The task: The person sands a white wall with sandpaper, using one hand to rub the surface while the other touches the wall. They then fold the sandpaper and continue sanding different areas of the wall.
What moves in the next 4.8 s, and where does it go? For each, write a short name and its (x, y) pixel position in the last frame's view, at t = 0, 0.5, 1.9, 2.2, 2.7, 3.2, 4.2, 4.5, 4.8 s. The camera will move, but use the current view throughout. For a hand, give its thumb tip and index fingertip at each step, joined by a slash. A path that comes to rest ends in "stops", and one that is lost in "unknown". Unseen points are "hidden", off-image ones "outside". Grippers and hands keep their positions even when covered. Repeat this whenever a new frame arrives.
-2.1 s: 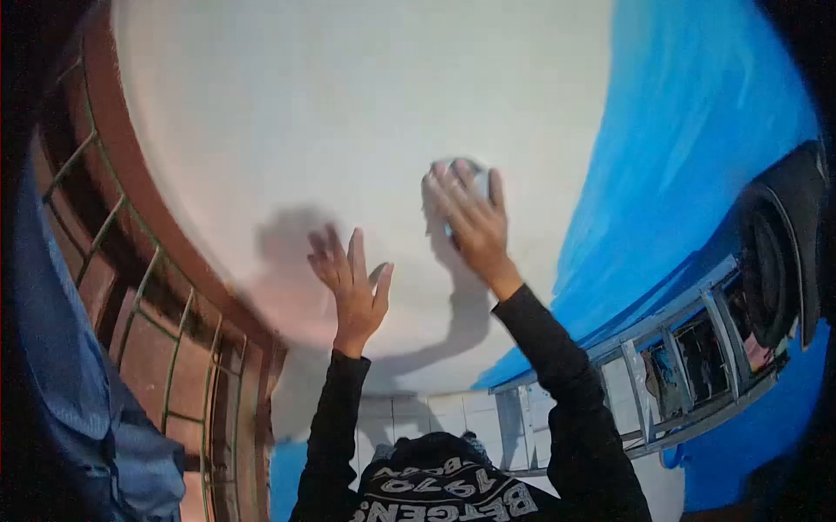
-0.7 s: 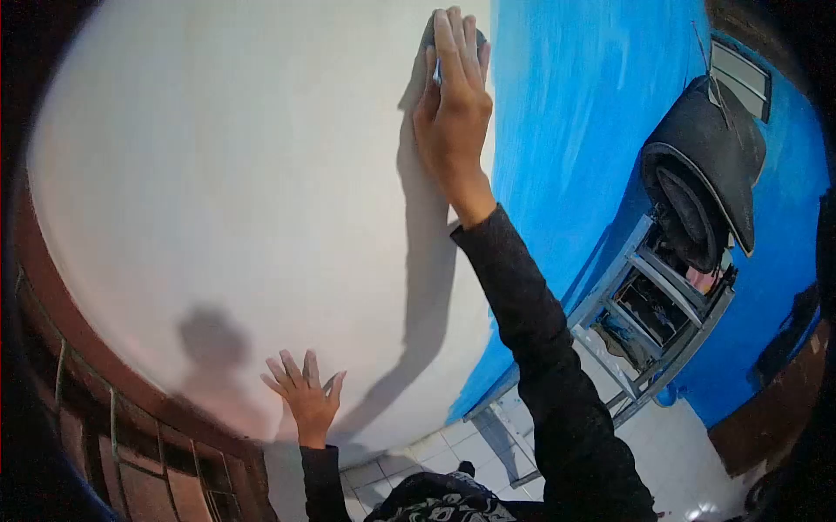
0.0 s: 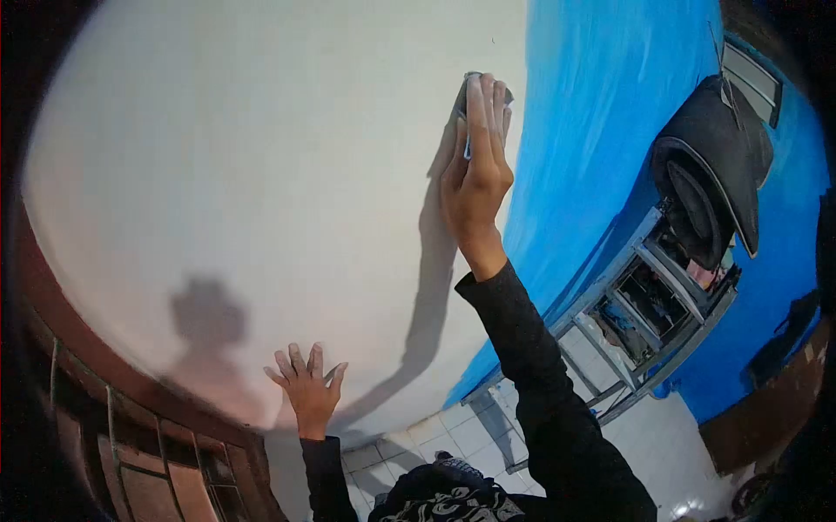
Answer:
pale blue sandpaper: (481, 110) (493, 84) (498, 51) (485, 97) (481, 82) (493, 63) (400, 80) (422, 31) (362, 120)
left hand: (340, 364)/(313, 341) (339, 366)/(313, 342) (343, 370)/(313, 346) (342, 370)/(316, 348) (341, 370)/(315, 346) (342, 370)/(316, 347) (346, 388)/(317, 358) (342, 396)/(308, 366) (346, 397)/(310, 363)
right hand: (463, 130)/(471, 78) (489, 101)/(487, 51) (494, 87)/(496, 25) (479, 127)/(475, 62) (476, 104)/(471, 45) (471, 89)/(473, 32) (392, 117)/(369, 69) (423, 68)/(399, 15) (377, 164)/(332, 133)

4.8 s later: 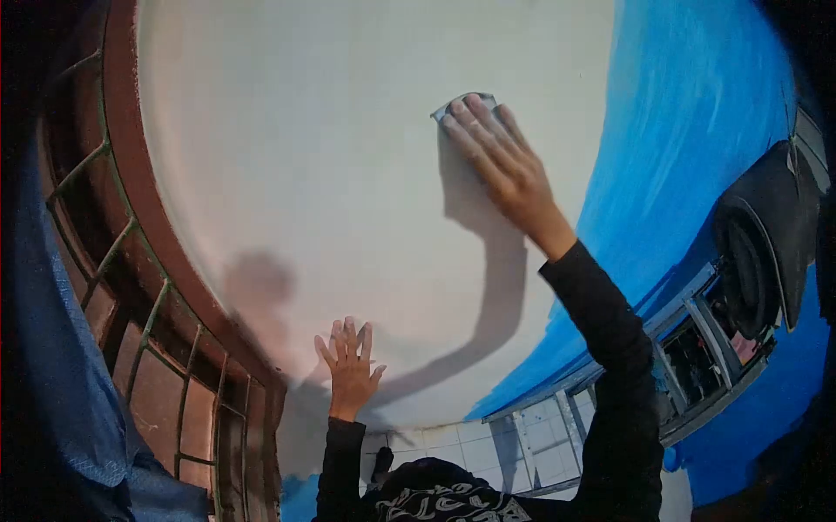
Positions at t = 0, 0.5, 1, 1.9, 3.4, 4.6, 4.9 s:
pale blue sandpaper: (469, 116) (490, 88) (443, 31) (339, 134) (314, 100) (387, 3) (365, 14)
left hand: (384, 365)/(363, 323) (384, 374)/(365, 329) (378, 378)/(347, 334) (391, 394)/(353, 355) (347, 349)/(320, 327) (352, 368)/(316, 332) (353, 373)/(316, 333)
right hand: (474, 155)/(445, 120) (500, 115)/(470, 85) (446, 80)/(405, 43) (353, 155)/(315, 154) (335, 111)/(285, 92) (372, 19)/outside (378, 48)/(338, 12)

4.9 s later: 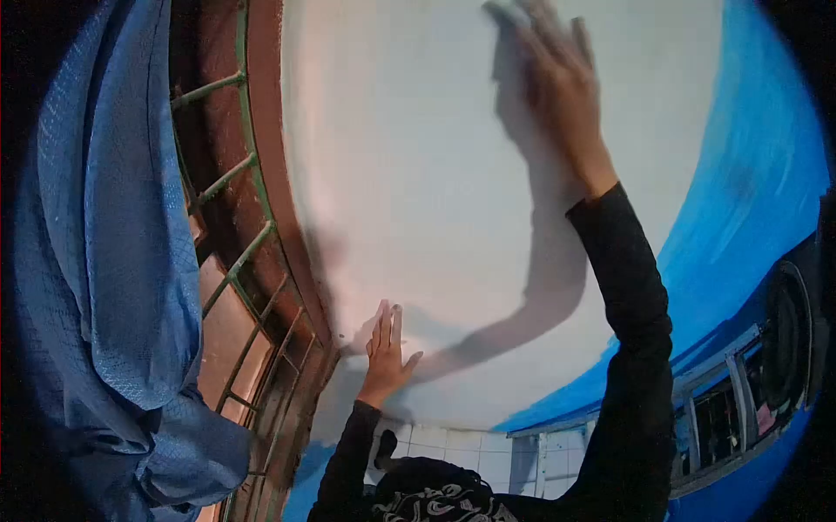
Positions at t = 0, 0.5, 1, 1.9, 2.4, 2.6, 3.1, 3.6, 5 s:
pale blue sandpaper: (528, 31) hidden hidden (376, 105) (421, 79) (442, 82) (421, 78) (424, 66) (387, 122)
left hand: (423, 354)/(398, 308) (429, 355)/(402, 308) (434, 351)/(408, 309) (426, 370)/(415, 323) (420, 363)/(413, 341) (410, 361)/(404, 343) (416, 366)/(402, 341) (420, 366)/(396, 343) (423, 368)/(421, 333)
right hand: (532, 63)/(507, 23) (549, 26)/outside outside (390, 128)/(365, 105) (429, 106)/(414, 73) (457, 108)/(437, 81) (420, 106)/(410, 75) (424, 94)/(414, 60) (413, 132)/(367, 100)

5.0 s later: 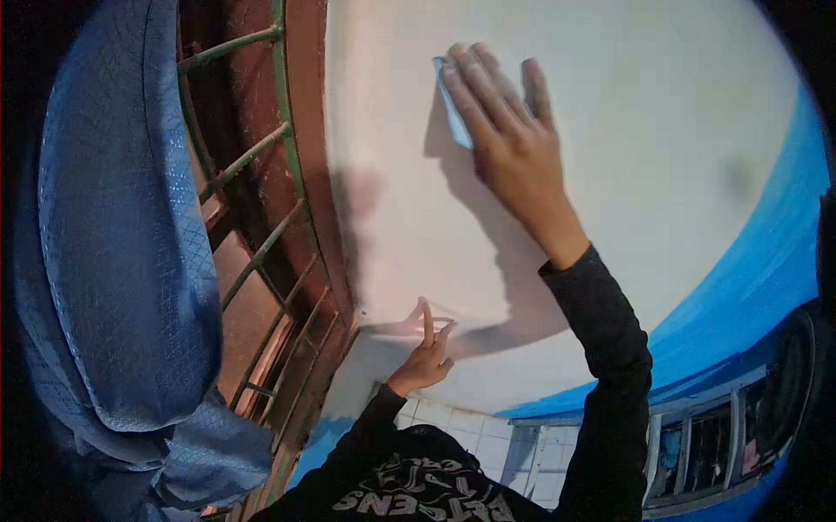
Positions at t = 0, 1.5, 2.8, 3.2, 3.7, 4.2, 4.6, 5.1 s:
pale blue sandpaper: (464, 102) (453, 314) (410, 356) (407, 359) (412, 356) (401, 355) (412, 341) (453, 216)
left hand: (450, 362)/(452, 325) (425, 307)/(436, 294) (409, 349)/(403, 340) (411, 349)/(403, 337) (413, 348)/(406, 341) (394, 347)/(388, 340) (384, 349)/(377, 337) (380, 367)/(386, 353)
right hand: (491, 117)/(444, 71) (453, 322)/(448, 296) (435, 351)/(410, 345) (437, 352)/(407, 355) (433, 356)/(414, 349) (415, 356)/(396, 350) (421, 345)/(419, 355) (453, 237)/(439, 212)

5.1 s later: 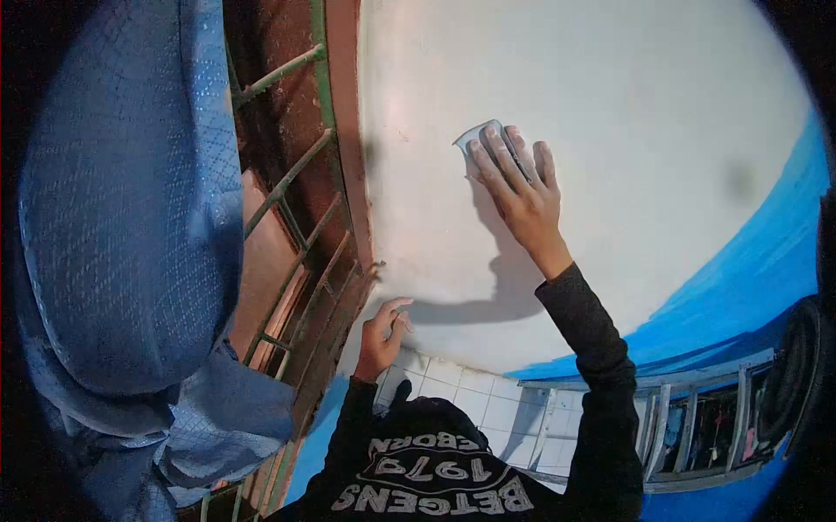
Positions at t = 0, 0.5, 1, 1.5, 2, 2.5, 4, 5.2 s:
pale blue sandpaper: (489, 151) (467, 186) (473, 193) (485, 188) (502, 170) (516, 147) (474, 219) (483, 195)
left hand: (403, 316)/(409, 301) (406, 313)/(410, 299) (411, 330)/(420, 321) (424, 342)/(431, 333) (425, 346)/(428, 333) (430, 345)/(435, 337) (424, 349)/(433, 357) (402, 333)/(423, 341)
right hand: (488, 175)/(475, 146) (476, 200)/(454, 166) (480, 212)/(459, 182) (501, 200)/(471, 175) (513, 183)/(492, 156) (518, 168)/(501, 136) (487, 224)/(467, 205) (496, 218)/(484, 183)

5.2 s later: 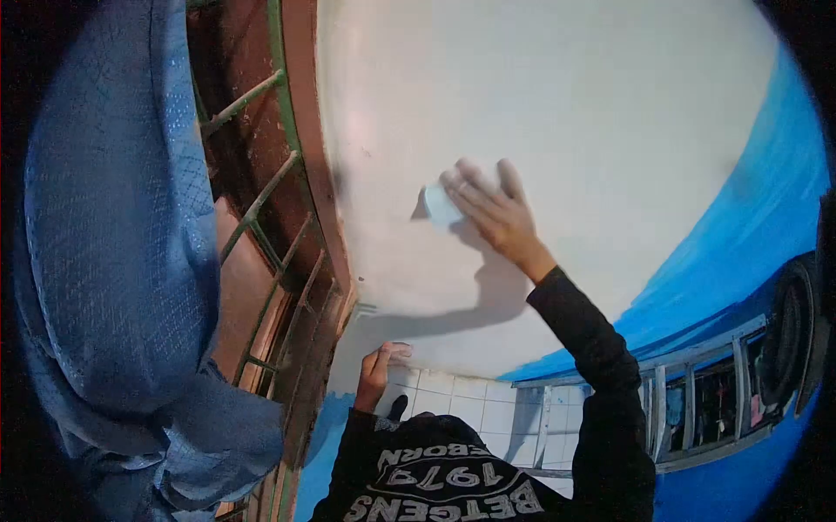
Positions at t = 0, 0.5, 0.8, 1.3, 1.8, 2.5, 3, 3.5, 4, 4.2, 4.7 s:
pale blue sandpaper: (448, 201) (440, 216) (479, 169) (466, 174) (453, 198) (456, 189) (478, 167) (463, 173) (452, 192) (458, 203) (471, 191)
left hand: (386, 345)/(407, 351) (390, 354)/(409, 360) (393, 352)/(412, 357) (395, 361)/(405, 365) (405, 359)/(408, 356) (429, 318)/(416, 289) (375, 341)/(374, 323) (409, 277)/(407, 250) (441, 257)/(419, 218) (437, 252)/(417, 213) (448, 267)/(427, 224)
right hand: (464, 222)/(447, 189) (453, 238)/(438, 210) (490, 179)/(481, 148) (476, 194)/(464, 162) (473, 214)/(456, 185) (468, 211)/(457, 176) (489, 191)/(481, 160) (479, 192)/(470, 162) (470, 202)/(458, 178) (467, 217)/(452, 192) (488, 203)/(476, 181)

